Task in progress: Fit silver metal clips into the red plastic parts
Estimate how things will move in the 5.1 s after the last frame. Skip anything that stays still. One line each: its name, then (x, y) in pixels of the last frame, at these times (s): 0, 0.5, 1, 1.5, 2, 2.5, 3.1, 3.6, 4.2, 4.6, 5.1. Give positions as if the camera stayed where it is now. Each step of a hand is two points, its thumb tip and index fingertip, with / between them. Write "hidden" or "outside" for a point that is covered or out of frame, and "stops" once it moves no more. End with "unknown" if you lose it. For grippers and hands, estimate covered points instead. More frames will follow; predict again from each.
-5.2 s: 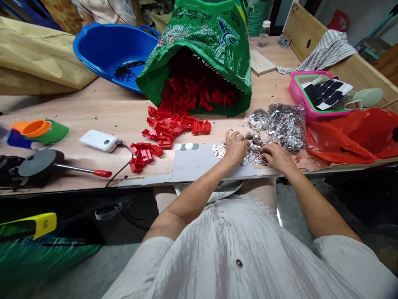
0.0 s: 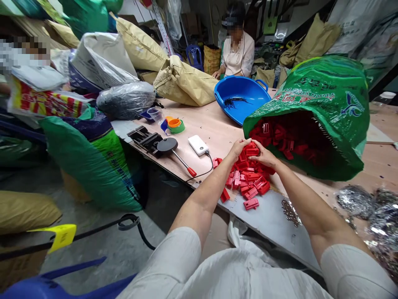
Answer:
red plastic housing: (251, 203) (251, 203) (251, 203) (251, 203) (251, 203) (255, 206) (277, 244) (288, 262) (288, 266) (289, 271) (289, 277)
pile of red plastic parts: (248, 172) (241, 181) (243, 177) (243, 175) (240, 179) (244, 179) stops
small yellow-handled pick tool: hidden hidden hidden hidden hidden (348, 232) (338, 257) (344, 257) (329, 279) (329, 288) (322, 291)
left hand: (252, 138)/(248, 144) (243, 166)/(240, 168) (222, 180)/(220, 174) (229, 187)/(223, 174) (247, 203)/(244, 190) (255, 210)/(256, 201) (276, 252)/(275, 220) (290, 273)/(279, 245) (291, 269)/(291, 251) (287, 258)/(294, 261) (291, 266)/(290, 265)
right hand: (249, 158)/(251, 139) (244, 179)/(238, 164) (245, 146)/(247, 141) (241, 148)/(244, 146) (248, 166)/(249, 164) (332, 228)/(327, 222) (325, 251)/(321, 246) (327, 250)/(326, 245) (306, 267)/(303, 263) (309, 273)/(301, 267) (304, 278)/(294, 272)

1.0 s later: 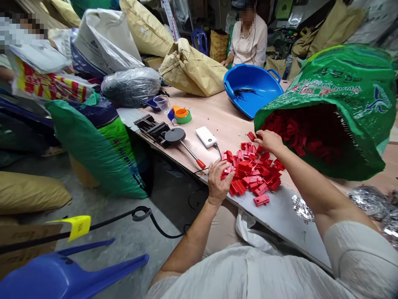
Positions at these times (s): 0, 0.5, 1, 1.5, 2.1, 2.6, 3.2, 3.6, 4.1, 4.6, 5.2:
red plastic housing: (261, 200) (261, 200) (261, 200) (265, 200) (291, 239) (303, 256) (303, 261) (303, 264) (303, 270) (303, 267) (301, 259)
small yellow-handled pick tool: hidden hidden hidden (363, 231) (347, 254) (357, 255) (344, 275) (344, 283) (336, 285) (337, 270) (323, 260)
left hand: (234, 172)/(231, 167) (240, 180)/(233, 167) (258, 197)/(255, 183) (265, 204)/(265, 195) (290, 247)/(287, 215) (305, 267)/(292, 239) (306, 263)/(305, 246) (301, 253)/(307, 256) (305, 261)/(303, 260) (304, 258)/(303, 251) (307, 253)/(308, 253)
right hand: (255, 140)/(257, 135) (251, 141)/(254, 139) (260, 160)/(260, 158) (345, 226)/(339, 219) (334, 247)/(329, 242) (339, 247)/(338, 242) (320, 262)/(317, 258) (324, 268)/(315, 262) (318, 272)/(308, 266) (320, 263)/(314, 257) (307, 254)/(312, 255)

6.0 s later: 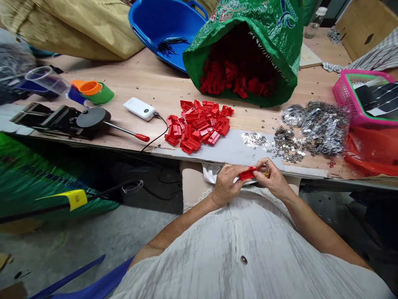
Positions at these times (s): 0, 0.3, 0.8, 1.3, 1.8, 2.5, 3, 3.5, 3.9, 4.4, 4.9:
red plastic housing: (248, 174) (246, 177) (238, 167) (236, 165) (242, 171) (240, 167) (243, 169) (243, 169) (243, 169) (241, 167) (237, 159)
small yellow-handled pick tool: (266, 171) (267, 175) (268, 161) (269, 149) (261, 161) (260, 161) (260, 162) (261, 162) (261, 162) (265, 158) (256, 159)
left hand: (251, 180)/(251, 170) (250, 185)/(248, 173) (241, 173)/(238, 164) (243, 169)/(238, 161) (249, 175)/(246, 165) (249, 172)/(244, 162) (250, 173)/(248, 163) (250, 173)/(247, 163) (251, 173)/(248, 164) (251, 172)/(245, 162) (244, 166)/(243, 154)
right hand: (254, 171)/(258, 168) (254, 179)/(257, 173) (267, 148)/(267, 148) (254, 152)/(258, 153) (246, 163)/(251, 164) (250, 162)/(253, 165) (249, 162)/(252, 166) (248, 162)/(252, 162) (249, 162)/(252, 161) (254, 159)/(254, 160) (249, 162)/(246, 153)

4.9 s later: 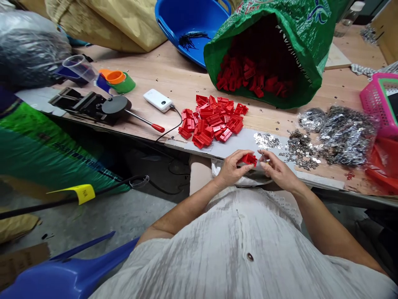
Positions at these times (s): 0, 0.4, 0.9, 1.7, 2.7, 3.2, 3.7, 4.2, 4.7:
red plastic housing: (249, 159) (244, 152) (244, 153) (244, 155) (247, 164) (242, 171) hidden hidden hidden
small yellow-handled pick tool: (267, 161) (261, 160) (259, 161) (264, 163) hidden hidden hidden hidden hidden
left hand: (255, 167)/(255, 154) (246, 158)/(253, 149) (247, 159)/(253, 151) (249, 156)/(246, 150) (245, 157)/(247, 160) (241, 165)/(239, 168) (236, 168)/(239, 167) (244, 171)/(240, 171) (228, 142)/(225, 134)
right hand: (260, 163)/(257, 153) (257, 161)/(253, 158) (256, 161)/(250, 159) (260, 164)/(254, 153) (252, 167)/(248, 160) (264, 159)/(258, 157) (268, 150)/(270, 152) (267, 149)/(270, 151) (293, 155)/(290, 153)

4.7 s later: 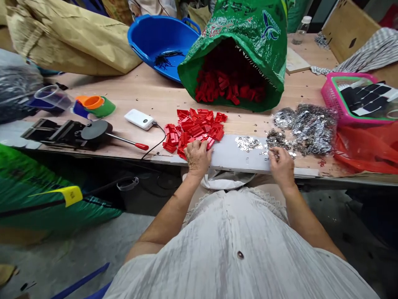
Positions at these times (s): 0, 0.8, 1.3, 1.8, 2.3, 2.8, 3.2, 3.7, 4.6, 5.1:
red plastic housing: (210, 143) (209, 147) (232, 162) (242, 166) (240, 164) (240, 165) (239, 168) (238, 170) stops
small yellow-handled pick tool: hidden hidden hidden (272, 146) (266, 156) (259, 164) (258, 162) (254, 167) (258, 161) (253, 165)
left hand: (212, 150)/(207, 143) (212, 151)/(209, 144) (232, 163)/(230, 154) (241, 168)/(241, 161) (241, 170)/(240, 159) (239, 171)/(240, 159) (235, 165)/(239, 154) (235, 167)/(238, 160) (236, 168)/(238, 164) (238, 166)/(242, 166)
right hand: (270, 153)/(268, 151) (265, 153)/(265, 154) (265, 153)/(263, 153) (266, 147)/(267, 146) (255, 157)/(254, 158) (249, 163)/(247, 163) (248, 162)/(245, 161) (247, 166)/(241, 166) (248, 164)/(247, 164) (242, 168)/(249, 168)

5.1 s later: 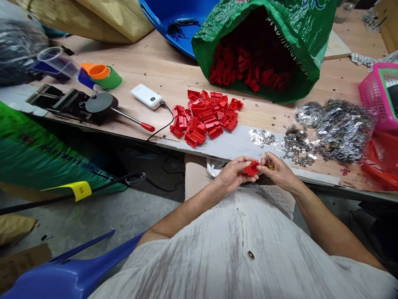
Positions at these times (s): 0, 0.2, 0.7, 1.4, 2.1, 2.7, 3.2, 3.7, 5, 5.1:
red plastic housing: (251, 169) (253, 162) (251, 168) (243, 161) (243, 158) (246, 152) (246, 154) (240, 152) (241, 159) (243, 162)
small yellow-handled pick tool: (269, 164) (273, 161) (271, 164) (281, 155) (275, 155) (270, 156) (264, 159) (258, 160) hidden hidden
left hand: (252, 163)/(256, 163) (260, 169)/(258, 159) (257, 174)/(258, 166) (242, 164)/(245, 154) (244, 159)/(244, 146) (248, 154)/(248, 140) (249, 160)/(249, 145) (246, 159)/(248, 148) (242, 156)/(239, 156) (240, 155)/(237, 160)
right hand: (256, 166)/(263, 166) (260, 162)/(266, 163) (257, 166)/(262, 164) (269, 155)/(267, 151) (281, 140)/(281, 140) (256, 156)/(255, 157) (253, 164)/(252, 154) (254, 161)/(250, 157) (252, 165)/(246, 152) (250, 167)/(243, 155)

